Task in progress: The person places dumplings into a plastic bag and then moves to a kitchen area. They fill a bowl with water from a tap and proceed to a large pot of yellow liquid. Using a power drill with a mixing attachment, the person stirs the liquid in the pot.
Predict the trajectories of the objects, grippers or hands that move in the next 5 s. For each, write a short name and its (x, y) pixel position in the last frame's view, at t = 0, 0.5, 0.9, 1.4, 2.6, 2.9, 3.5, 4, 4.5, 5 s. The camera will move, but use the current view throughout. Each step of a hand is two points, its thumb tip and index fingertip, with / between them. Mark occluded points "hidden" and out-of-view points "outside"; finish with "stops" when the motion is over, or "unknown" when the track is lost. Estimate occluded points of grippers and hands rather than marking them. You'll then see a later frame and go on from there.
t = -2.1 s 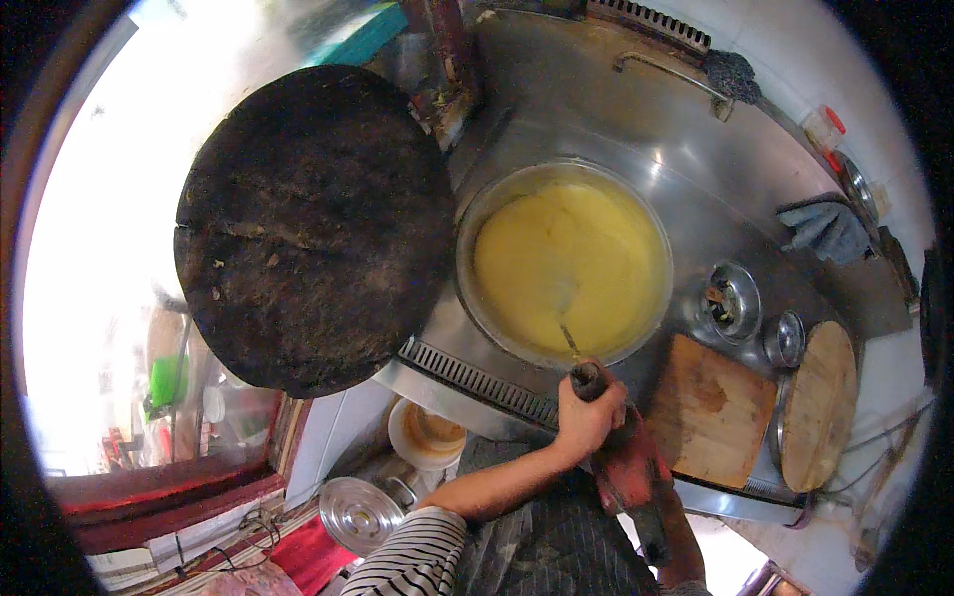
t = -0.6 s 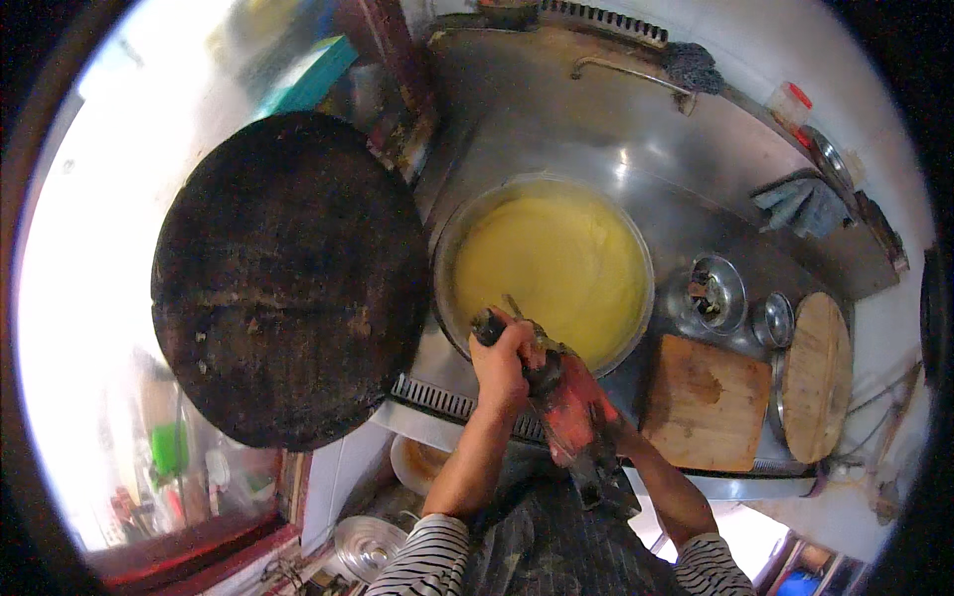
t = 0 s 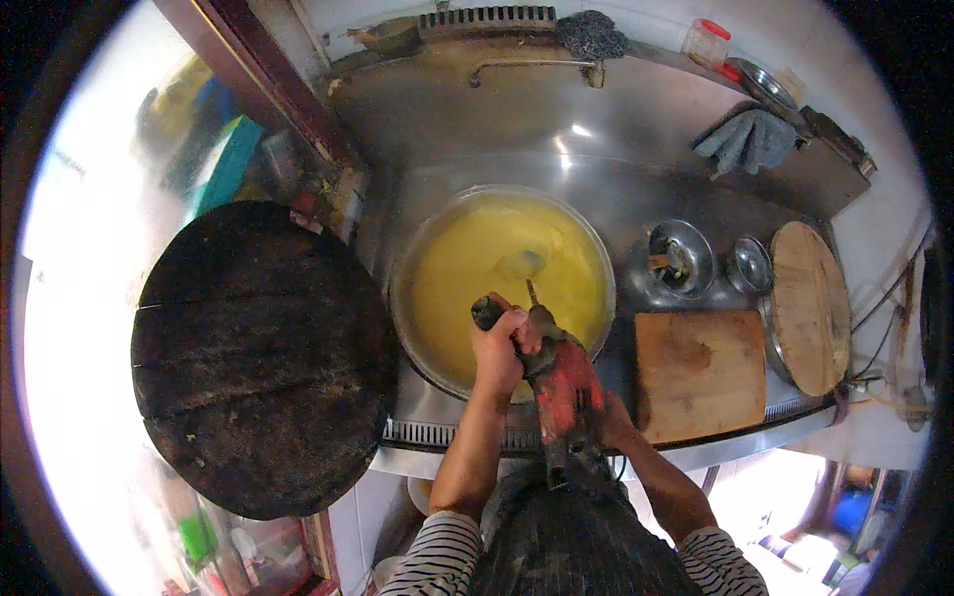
red power drill with mixer: (563, 390) (548, 463) (544, 449) (599, 465) (550, 396) (556, 382) (566, 448) (531, 454) (608, 477) (613, 462)
left hand: (520, 314)/(508, 316) (471, 396)/(463, 396) (454, 401)/(444, 403) (540, 411)/(531, 420) (498, 332)/(484, 334) (515, 310)/(500, 312) (508, 383)/(499, 387) (445, 406)/(435, 411) (561, 422)/(545, 424) (568, 404)/(556, 409)
right hand: (580, 413)/(576, 400) (590, 513)/(572, 471) (575, 481)/(563, 448) (593, 476)/(588, 448) (544, 392)/(541, 374) (574, 394)/(563, 383) (586, 492)/(583, 460) (579, 484)/(566, 462) (591, 488)/(585, 459) (595, 464)/(590, 434)

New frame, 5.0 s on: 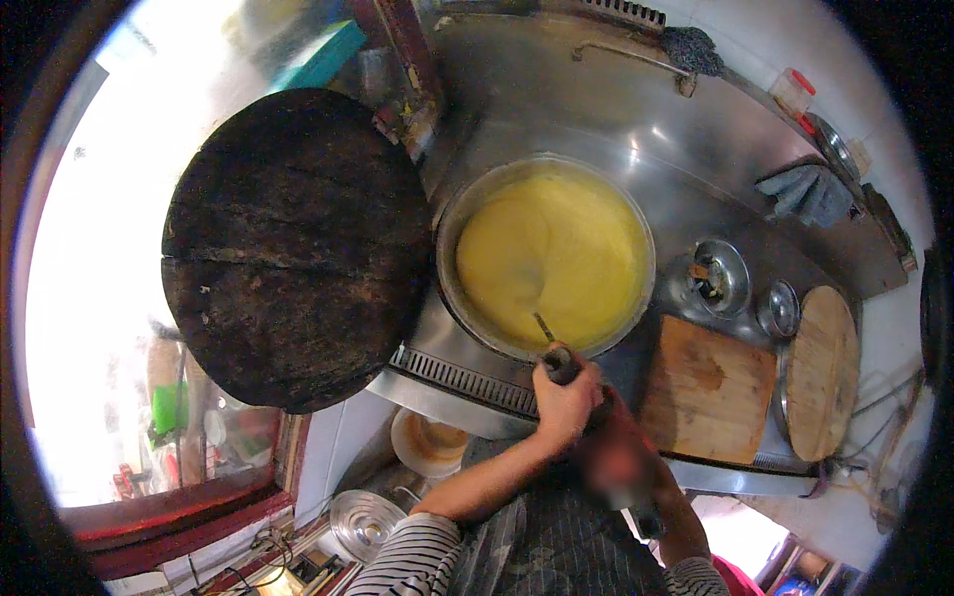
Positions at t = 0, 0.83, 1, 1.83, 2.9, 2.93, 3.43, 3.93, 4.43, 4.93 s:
red power drill with mixer: (614, 444) (589, 386) (598, 393) (547, 365) (572, 410) (566, 413) (541, 382) (601, 406) (544, 413) (634, 460)
left hand: (594, 365)/(582, 366) (559, 294)/(547, 298) (578, 306)/(565, 307) (491, 281)/(479, 283) (539, 315)/(527, 315) (528, 317)/(516, 317) (475, 304)/(462, 307) (573, 327)/(559, 327) (480, 334)/(466, 340) (605, 379)/(591, 379)
right hand: (591, 446)/(595, 417) (570, 378)/(574, 353) (584, 394)/(590, 369) (561, 417)/(559, 385) (574, 469)/(575, 439) (573, 472)/(573, 441) (560, 426)/(557, 398) (593, 437)/(597, 415) (577, 461)/(568, 430) (603, 455)/(603, 426)

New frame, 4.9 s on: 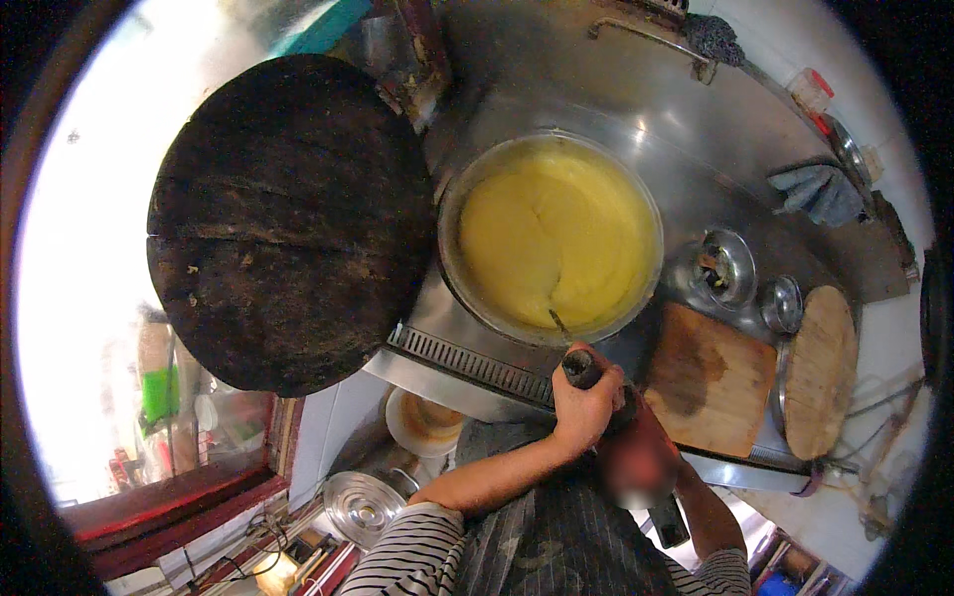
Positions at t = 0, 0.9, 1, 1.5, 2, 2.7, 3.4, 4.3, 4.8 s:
red power drill with mixer: (637, 450) (626, 435) (615, 416) (594, 342) (600, 354) (556, 401) (573, 327) (543, 407) (601, 405)
left hand: (613, 367)/(599, 365) (608, 356)/(594, 357) (596, 332)/(582, 330) (585, 237)/(574, 236) (618, 258)/(605, 257) (531, 282)/(519, 290) (560, 240)/(543, 238) (486, 307)/(473, 298) (584, 330)/(570, 330)
right hand: (603, 442)/(604, 412) (593, 435)/(590, 407) (583, 417)/(580, 390) (564, 344)/(567, 323) (582, 388)/(589, 370) (560, 467)/(557, 429) (569, 367)/(569, 351) (576, 473)/(569, 450) (593, 423)/(592, 396)

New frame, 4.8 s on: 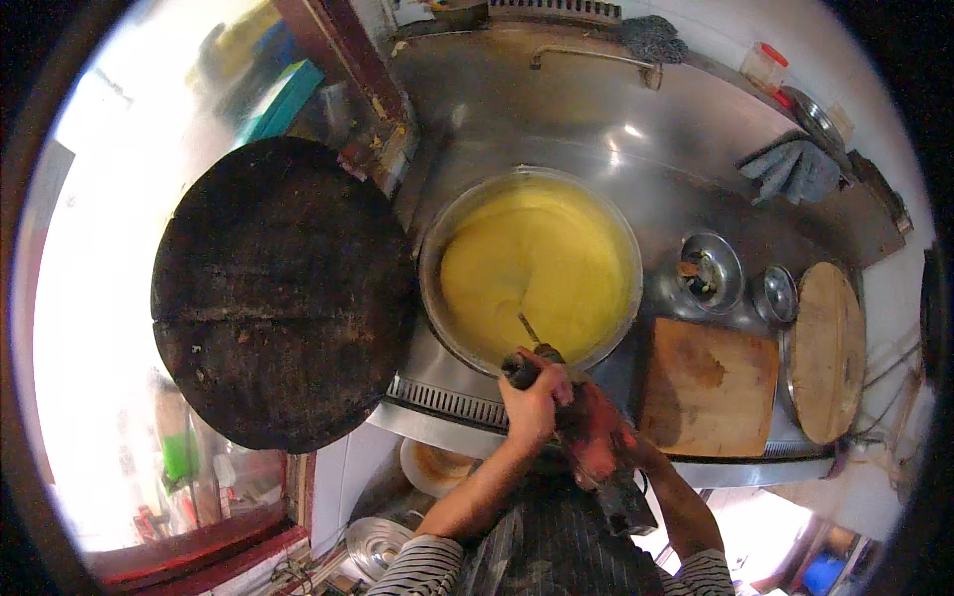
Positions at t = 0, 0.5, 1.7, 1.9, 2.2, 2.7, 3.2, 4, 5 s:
red power drill with mixer: (593, 432) (578, 418) (559, 416) (516, 425) (559, 392) (559, 364) (538, 372) (522, 375) (560, 361)
left hand: (556, 367)/(543, 369) (517, 345)/(502, 348) (514, 324)/(503, 328) (458, 326)/(448, 335) (500, 315)/(489, 320) (516, 284)/(502, 286) (490, 280)/(480, 288) (467, 287)/(459, 295) (505, 280)/(494, 286)
right hand: (593, 448)/(591, 422) (591, 446)/(583, 423) (566, 467)/(567, 443) (559, 484)/(547, 456) (568, 433)/(566, 406) (568, 407)/(562, 401) (555, 415)/(559, 387) (554, 427)/(560, 406) (570, 420)/(571, 394)

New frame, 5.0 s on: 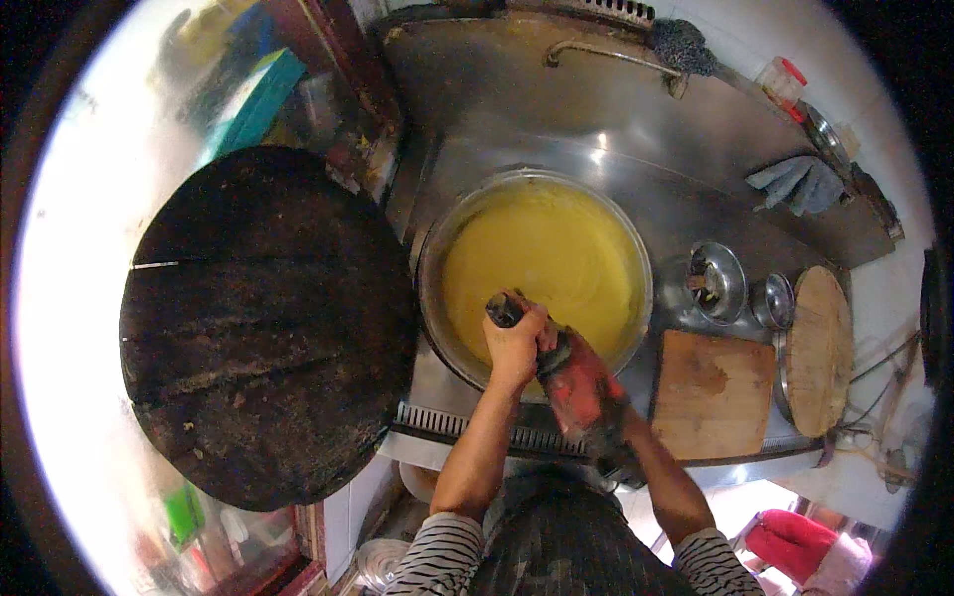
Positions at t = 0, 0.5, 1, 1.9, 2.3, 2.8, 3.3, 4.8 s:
red power drill with mixer: (578, 387) (547, 397) (554, 371) (561, 375) (556, 375) (575, 374) (567, 375) (557, 408)
left hand: (524, 310)/(513, 318) (494, 315)/(484, 325) (510, 305)/(500, 313) (517, 295)/(508, 307) (505, 302)/(493, 312) (530, 290)/(523, 301) (523, 298)/(516, 310) (482, 340)/(478, 348)
right hand: (584, 439)/(582, 413) (571, 440)/(576, 414) (576, 430)/(573, 407) (577, 411)/(580, 393) (574, 426)/(576, 402) (578, 416)/(579, 400) (592, 422)/(593, 399) (580, 446)/(579, 424)

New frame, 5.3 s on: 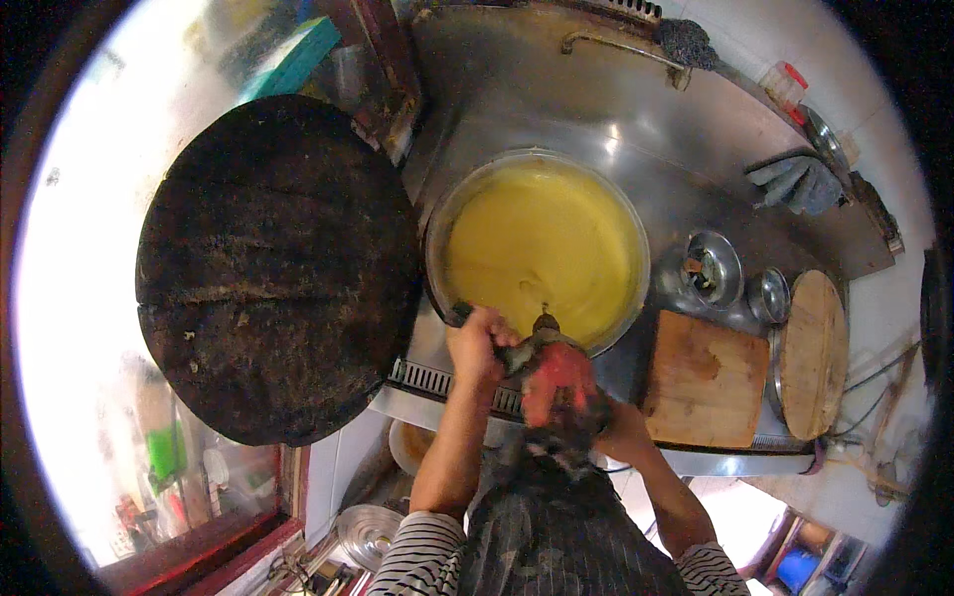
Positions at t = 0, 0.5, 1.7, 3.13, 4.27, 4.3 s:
red power drill with mixer: (558, 386) (572, 386) (570, 403) (573, 412) (571, 409) (573, 404)
left hand: (498, 309)/(491, 316) (505, 310)/(499, 318) (506, 328)/(499, 335) (502, 345)/(496, 350) (494, 341)/(489, 348) (493, 337)/(489, 345)
right hand: (583, 422)/(582, 397) (581, 426)/(586, 399) (593, 433)/(598, 408) (597, 445)/(599, 417) (594, 434)/(594, 410) (592, 431)/(592, 406)

